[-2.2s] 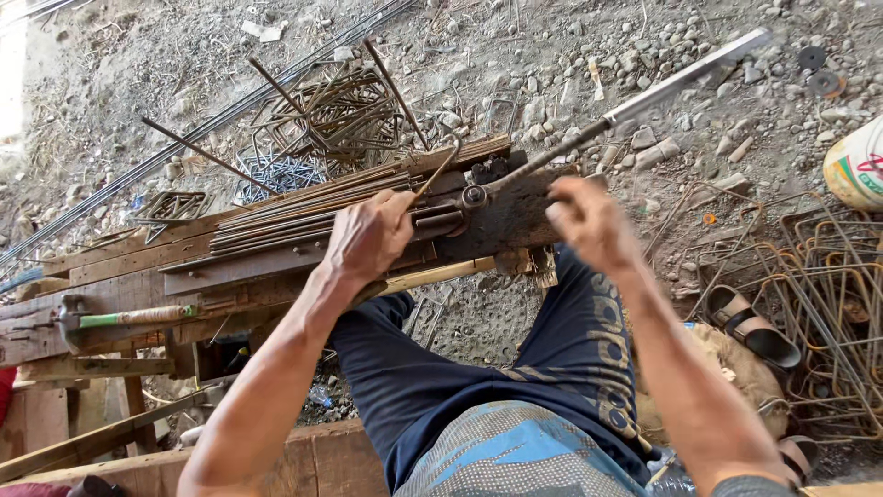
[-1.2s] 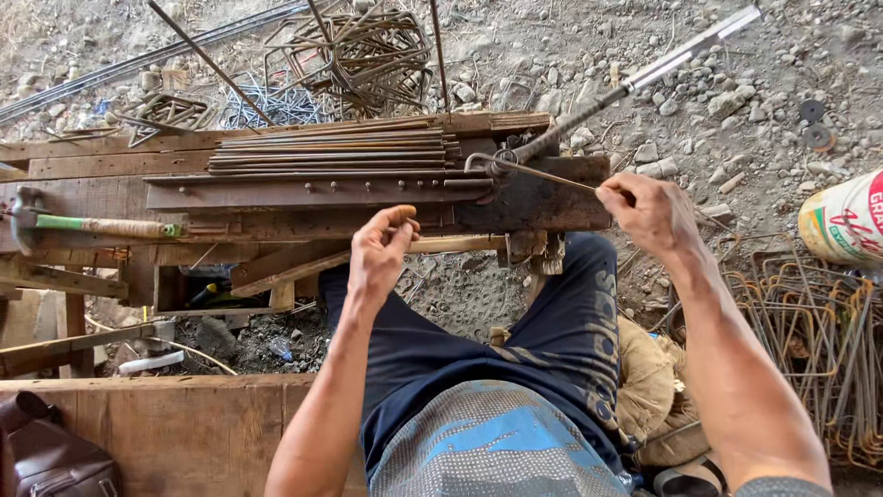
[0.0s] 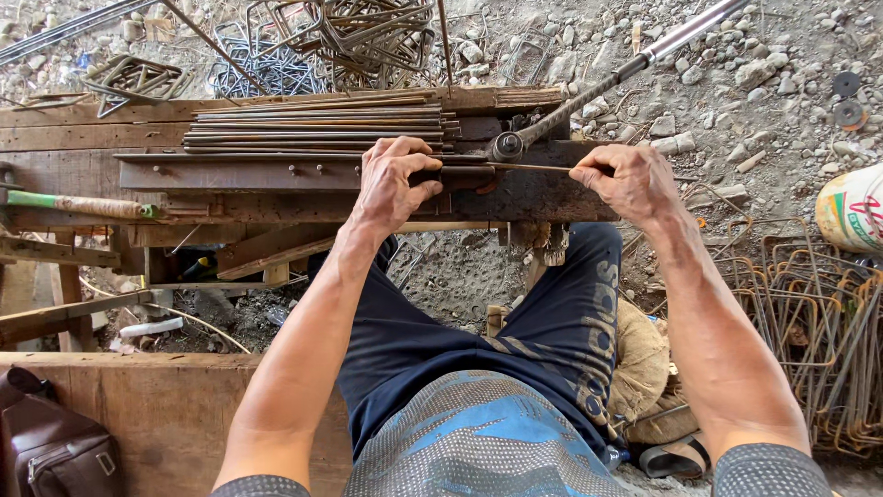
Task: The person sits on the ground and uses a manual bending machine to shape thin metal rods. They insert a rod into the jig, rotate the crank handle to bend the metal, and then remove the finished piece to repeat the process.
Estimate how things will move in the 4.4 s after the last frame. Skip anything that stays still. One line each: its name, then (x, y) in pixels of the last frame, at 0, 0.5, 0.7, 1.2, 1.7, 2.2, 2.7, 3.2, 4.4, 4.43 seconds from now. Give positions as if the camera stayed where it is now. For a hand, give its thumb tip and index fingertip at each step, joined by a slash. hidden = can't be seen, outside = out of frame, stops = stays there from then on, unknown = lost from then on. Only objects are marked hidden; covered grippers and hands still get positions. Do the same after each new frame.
long metal bender lever handle: (639, 65) (639, 65) (639, 65) (653, 74) (701, 152) (671, 288) (689, 249) (696, 236) (698, 231) (698, 228)
thin metal rod: (531, 167) (536, 167) (543, 166) (555, 168) (527, 210) (485, 237) (492, 240) (496, 231) (461, 264) (460, 263)
left hand: (440, 186)/(440, 167) (442, 183)/(440, 164) (440, 182)/(439, 163) (438, 182)/(437, 163) (431, 193)/(432, 167) (455, 285)/(463, 271) (499, 316)/(499, 325) (504, 315)/(506, 316) (482, 353)/(480, 352) (482, 353)/(481, 351)
right hand: (576, 170)/(578, 177) (579, 151)/(579, 157) (602, 105)/(595, 76) (646, 87)/(668, 82) (660, 157)/(705, 169) (655, 291)/(677, 309) (656, 252)/(691, 270) (659, 239)/(690, 248) (664, 239)/(688, 221) (658, 241)/(688, 212)

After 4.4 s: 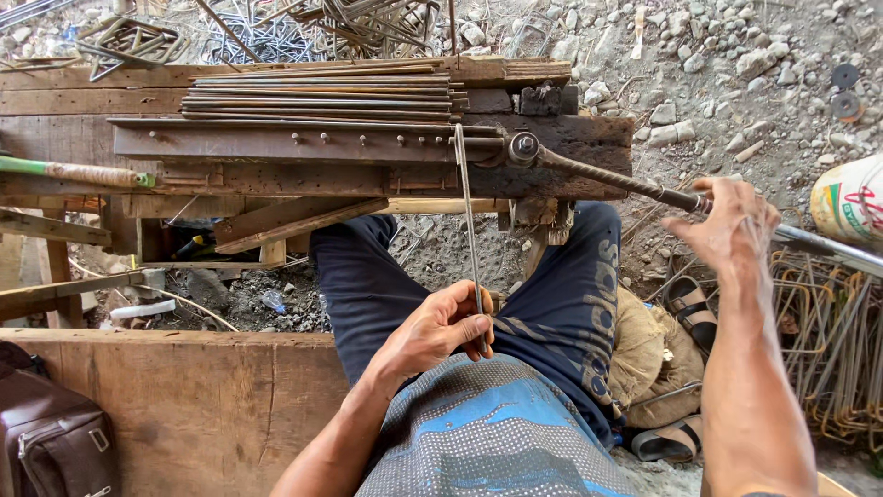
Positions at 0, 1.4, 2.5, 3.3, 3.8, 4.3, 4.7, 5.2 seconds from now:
long metal bender lever handle: (704, 204) (666, 35) (672, 58) (673, 270) (692, 240) (694, 224) (697, 214) (697, 217)
thin metal rod: (469, 228) (499, 135) (515, 138) (493, 170) (501, 160) (500, 155) (499, 156) (434, 41)
left hand: (490, 319)/(488, 317) (449, 175)/(446, 149) (442, 177)/(438, 149) (469, 236)/(478, 230) (501, 253)/(500, 265) (502, 249)/(504, 256) (455, 206)/(453, 175) (434, 81)/(444, 67)
right hand: (664, 217)/(695, 188) (564, 139)/(558, 139) (661, 73)/(682, 72) (660, 267)/(674, 284) (658, 239)/(688, 256) (659, 223)/(692, 235) (666, 218)/(691, 226) (666, 216)/(692, 232)

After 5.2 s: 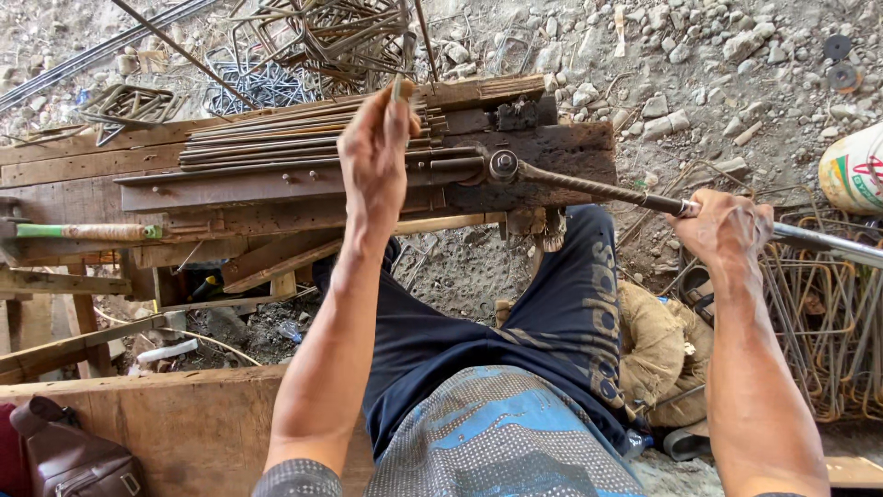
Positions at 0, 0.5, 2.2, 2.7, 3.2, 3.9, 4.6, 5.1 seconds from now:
long metal bender lever handle: (690, 210) (690, 204) (639, 56) (691, 154) (677, 271) (687, 239) (690, 220) (684, 243)
thin metal rod: (404, 76) (447, 155) (452, 160) (464, 167) (457, 178) (457, 181) (466, 177) (462, 190)
left hand: (407, 114)/(416, 99) (485, 211)/(484, 195) (484, 213)/(476, 218) (486, 211)/(476, 224) (488, 213)/(473, 223) (475, 229)/(468, 206) (482, 218)/(464, 161) (483, 217)/(468, 170)
right hand: (660, 211)/(688, 225) (664, 205)/(688, 215) (633, 76)/(658, 76) (663, 161)/(702, 170) (657, 264)/(675, 278) (653, 237)/(684, 247) (659, 223)/(689, 236) (654, 243)/(681, 255)

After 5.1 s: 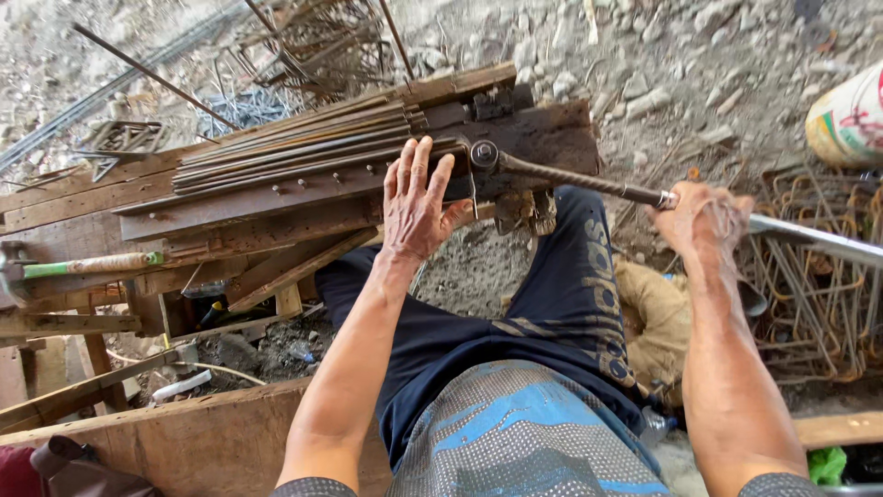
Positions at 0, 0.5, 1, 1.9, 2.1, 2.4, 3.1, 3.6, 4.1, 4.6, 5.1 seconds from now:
long metal bender lever handle: (671, 200) (673, 200) (672, 193) (668, 143) (660, 111) (641, 82) (607, 30) (665, 179) (669, 181) (670, 192) (662, 189)
thin metal rod: (447, 173) (442, 175) (437, 154) (444, 156) (444, 161) (443, 159) (442, 157) (440, 162) (444, 161) (409, 100) (356, 148)
left hand: (470, 197)/(450, 152) (440, 213)/(405, 153) (427, 164)/(429, 150) (472, 195)/(458, 160) (472, 199)/(462, 164) (473, 198)/(468, 163) (471, 194)/(468, 162) (469, 192)/(466, 162) (470, 186)/(468, 156) (388, 96)/(394, 91) (306, 157)/(315, 150)
right hand: (643, 206)/(671, 215) (642, 207)/(669, 216) (646, 198)/(671, 208) (656, 144)/(678, 156) (637, 120)/(672, 126) unknown

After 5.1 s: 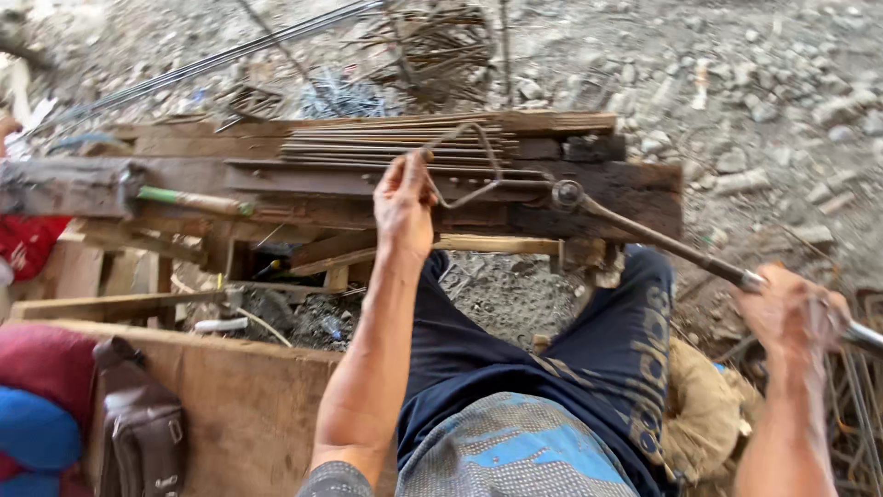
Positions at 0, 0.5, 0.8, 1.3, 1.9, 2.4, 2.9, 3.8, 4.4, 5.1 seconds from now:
long metal bender lever handle: (749, 280) (745, 284) (747, 285) (748, 283) (750, 284) (764, 280) (785, 278) (777, 193) (750, 123) (716, 84)
thin metal rod: (459, 163) (315, 121) (314, 114) stops
thin metal rod: hidden hidden hidden hidden hidden hidden (378, 136) (446, 177) (466, 171) (456, 160)
left hand: (414, 160)/(423, 156) (289, 139)/(293, 140) (287, 128)/(288, 130) (294, 128)/(293, 120) (388, 139)/(387, 129) (394, 136)/(392, 122) (394, 139)/(395, 132) (464, 181)/(468, 175) (469, 174)/(471, 173) (472, 168)/(468, 174)
right hand: (735, 277)/(751, 297) (728, 283)/(760, 311) (725, 280)/(757, 305) (726, 280)/(758, 306) (733, 278)/(751, 305) (750, 277)/(762, 302) (758, 280)/(754, 292) (760, 188)/(776, 208) (753, 133)/(762, 141) (724, 108)/(720, 105)

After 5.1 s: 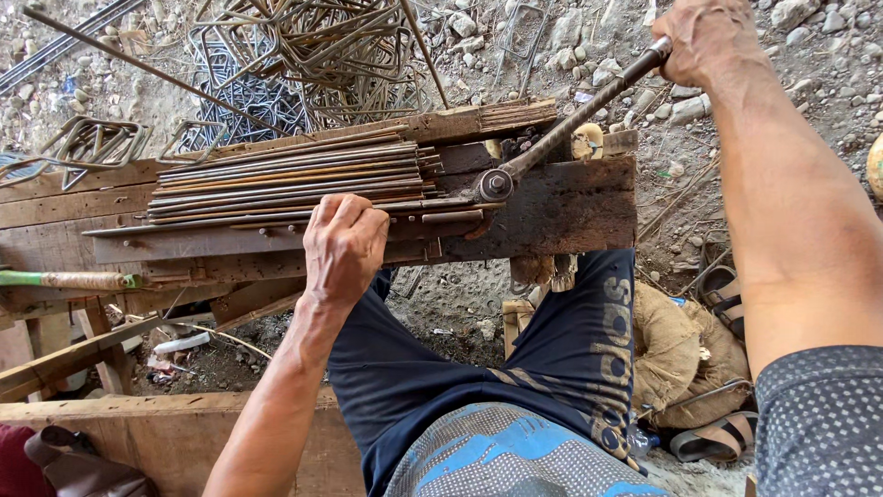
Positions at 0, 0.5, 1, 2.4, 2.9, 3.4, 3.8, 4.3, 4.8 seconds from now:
long metal bender lever handle: (662, 48) (675, 67) (737, 225) (749, 229) (651, 303) (651, 303) (651, 303) (651, 303) (648, 65)
thin metal rod: (362, 208) (343, 217) (354, 212) (366, 222) (489, 271) (514, 220) (530, 208) (545, 221) (552, 212)
left hand: (383, 213)/(380, 222) (384, 219)/(379, 209) (387, 215)/(381, 203) (385, 220)/(388, 203) (490, 299)/(484, 270) (402, 245)/(397, 221) (426, 237)/(424, 218) (422, 242)/(419, 221) (417, 235)/(414, 218)
right hand: (674, 63)/(669, 58) (661, 88)/(686, 68) (691, 212)/(752, 231) (698, 211)/(727, 147) (555, 300)/(553, 291) (604, 214)/(596, 212) (597, 209)/(594, 205) (616, 146)/(611, 122) (668, 59)/(679, 56)

